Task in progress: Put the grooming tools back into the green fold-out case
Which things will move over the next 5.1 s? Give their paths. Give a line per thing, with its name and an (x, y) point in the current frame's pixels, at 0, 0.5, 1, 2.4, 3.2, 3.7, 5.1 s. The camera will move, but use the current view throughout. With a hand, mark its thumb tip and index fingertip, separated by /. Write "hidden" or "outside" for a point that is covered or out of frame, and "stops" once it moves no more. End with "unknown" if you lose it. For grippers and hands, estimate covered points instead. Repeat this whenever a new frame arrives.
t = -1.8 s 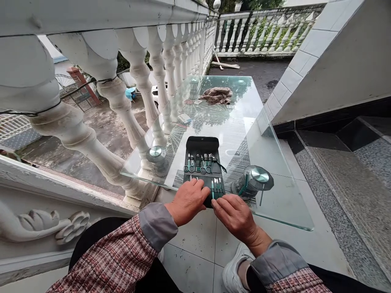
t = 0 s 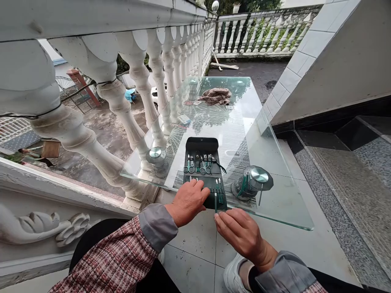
slim green manicure tool: (216, 203) (244, 188) hidden hidden hidden hidden hidden
slim green manicure tool: (221, 187) (221, 187) (221, 187) (221, 187) (224, 196) (226, 210) hidden
right hand: (219, 224)/(213, 220) (246, 193)/(244, 191) (221, 205)/(219, 197) (229, 203)/(230, 195) (227, 214)/(223, 212) (233, 233)/(227, 230) (199, 201)/(198, 192)

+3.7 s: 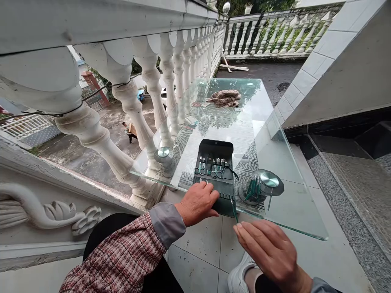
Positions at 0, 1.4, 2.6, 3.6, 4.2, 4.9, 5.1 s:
wide silver file: hidden (199, 180) (199, 180) (196, 170) (239, 162) hidden hidden
left hand: (217, 216)/(212, 198) (200, 199)/(197, 203) (194, 192)/(195, 195) (194, 189)/(193, 194) (199, 194)/(195, 196) stops
right hand: (241, 234)/(235, 231) (206, 201)/(205, 192) (208, 187)/(206, 184) (195, 175)/(198, 176) (247, 161)/(243, 163) (227, 179)/(221, 179) (210, 171)/(207, 176)

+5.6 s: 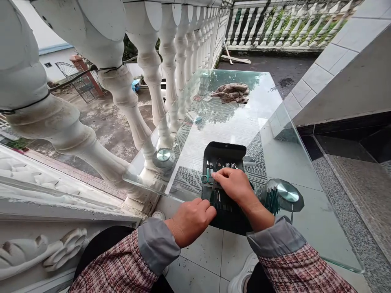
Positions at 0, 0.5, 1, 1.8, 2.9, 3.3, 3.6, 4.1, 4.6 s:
narrow silver nail file: (214, 182) (268, 184) hidden hidden hidden hidden hidden hidden hidden
small metal tweezers: (216, 197) (216, 197) (216, 197) (216, 197) (267, 189) hidden hidden hidden hidden
small metal tweezers: (219, 197) (219, 197) (219, 197) (219, 197) (219, 197) (219, 197) (217, 198) (227, 175) hidden
left hand: (203, 209)/(206, 219) (208, 210)/(207, 211) (208, 213)/(207, 214) (207, 211)/(207, 217) (208, 213)/(208, 217) (206, 211)/(208, 218) (206, 212)/(208, 219) (206, 212)/(207, 218) (217, 213)/(209, 216)
right hand: (214, 173)/(217, 182) (267, 181)/(277, 194) (226, 189)/(220, 193) (213, 190)/(216, 193) (266, 184)/(271, 186) (224, 189)/(227, 199) (213, 190)/(221, 199) (229, 169)/(233, 179) unknown

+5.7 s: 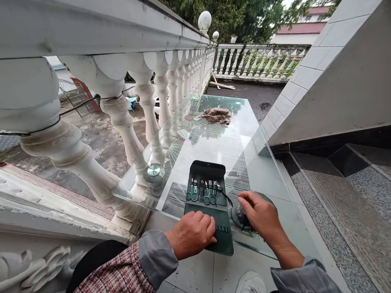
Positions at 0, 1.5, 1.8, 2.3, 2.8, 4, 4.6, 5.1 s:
green cuticle nipper: (225, 195) (240, 175) (242, 179) stops
green nail clipper: (215, 189) (215, 189) (215, 189) (215, 189) (213, 181) hidden (235, 176) (235, 176)
green nail clipper: (210, 188) (210, 188) (210, 188) (210, 188) hidden (226, 169) (232, 177) (232, 177)
left hand: (215, 240)/(212, 221) (210, 218)/(209, 217) (212, 217)/(212, 213) (213, 215)/(213, 211) (214, 216)/(216, 207) (214, 216)/(216, 207) (214, 217)/(213, 214) (215, 218)/(213, 215)
right hand: (240, 197)/(239, 199) (228, 180)/(229, 185) (219, 189)/(218, 193) (221, 181)/(215, 180) (208, 177)/(206, 177) (225, 170)/(224, 172) (213, 198)/(213, 202) (218, 201)/(221, 207)

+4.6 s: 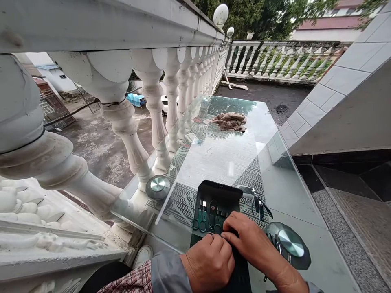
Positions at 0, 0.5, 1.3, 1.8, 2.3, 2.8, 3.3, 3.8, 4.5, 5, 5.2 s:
green fold-out case: (219, 233) (221, 235) (220, 237) (221, 238) (220, 239) stops
small green scissors: (220, 225) (226, 231) (257, 209) hidden hidden hidden hidden hidden hidden hidden hidden
small metal nail clipper: hidden hidden (214, 209) (215, 212) (218, 205) (217, 208) (227, 200) (250, 199) (247, 206) stops
left hand: (230, 261)/(228, 254) (231, 263)/(229, 258) (229, 262)/(229, 255) (232, 271)/(227, 267) (233, 276)/(229, 268) (233, 276)/(228, 273) (232, 276)/(228, 269) (231, 274)/(230, 265) (232, 276)/(227, 274) (232, 281)/(226, 275) (232, 282)/(228, 276)
right hand: (227, 231)/(228, 236) (235, 238)/(240, 248) (259, 213)/(261, 219) (220, 228)/(215, 225) (218, 213)/(217, 203) (209, 208)/(210, 204) (220, 206)/(221, 204) (249, 201)/(249, 197) (211, 227)/(213, 229) (210, 233)/(209, 238) (213, 233)/(209, 239)

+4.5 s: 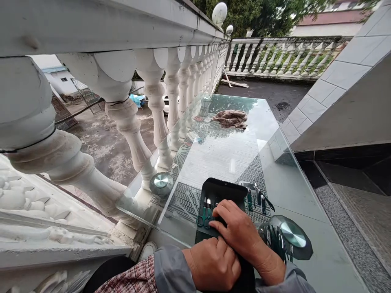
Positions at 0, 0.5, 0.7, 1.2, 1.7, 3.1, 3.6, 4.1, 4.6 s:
small green scissors: (203, 219) (204, 219) (204, 220) (204, 224) (232, 233) (259, 200) (252, 213) stops
black nail clipper: (216, 212) (216, 212) (216, 212) (216, 212) (216, 212) (216, 212) (214, 212) (214, 211) (214, 204)
left hand: (235, 264)/(230, 262) (235, 269)/(229, 264) (235, 270)/(231, 265) (235, 273)/(231, 269) (235, 273)/(237, 256) (230, 262)/(231, 248) (230, 262)/(226, 256) (231, 265)/(227, 263) (231, 266)/(229, 252)
right hand: (214, 219)/(216, 221) (213, 225)/(212, 230) (216, 225)/(213, 231) (215, 230)/(214, 237) (241, 215)/(244, 227) (259, 193)/(260, 190) (219, 216)/(217, 214) (212, 213)/(211, 208) (208, 197)/(211, 199)

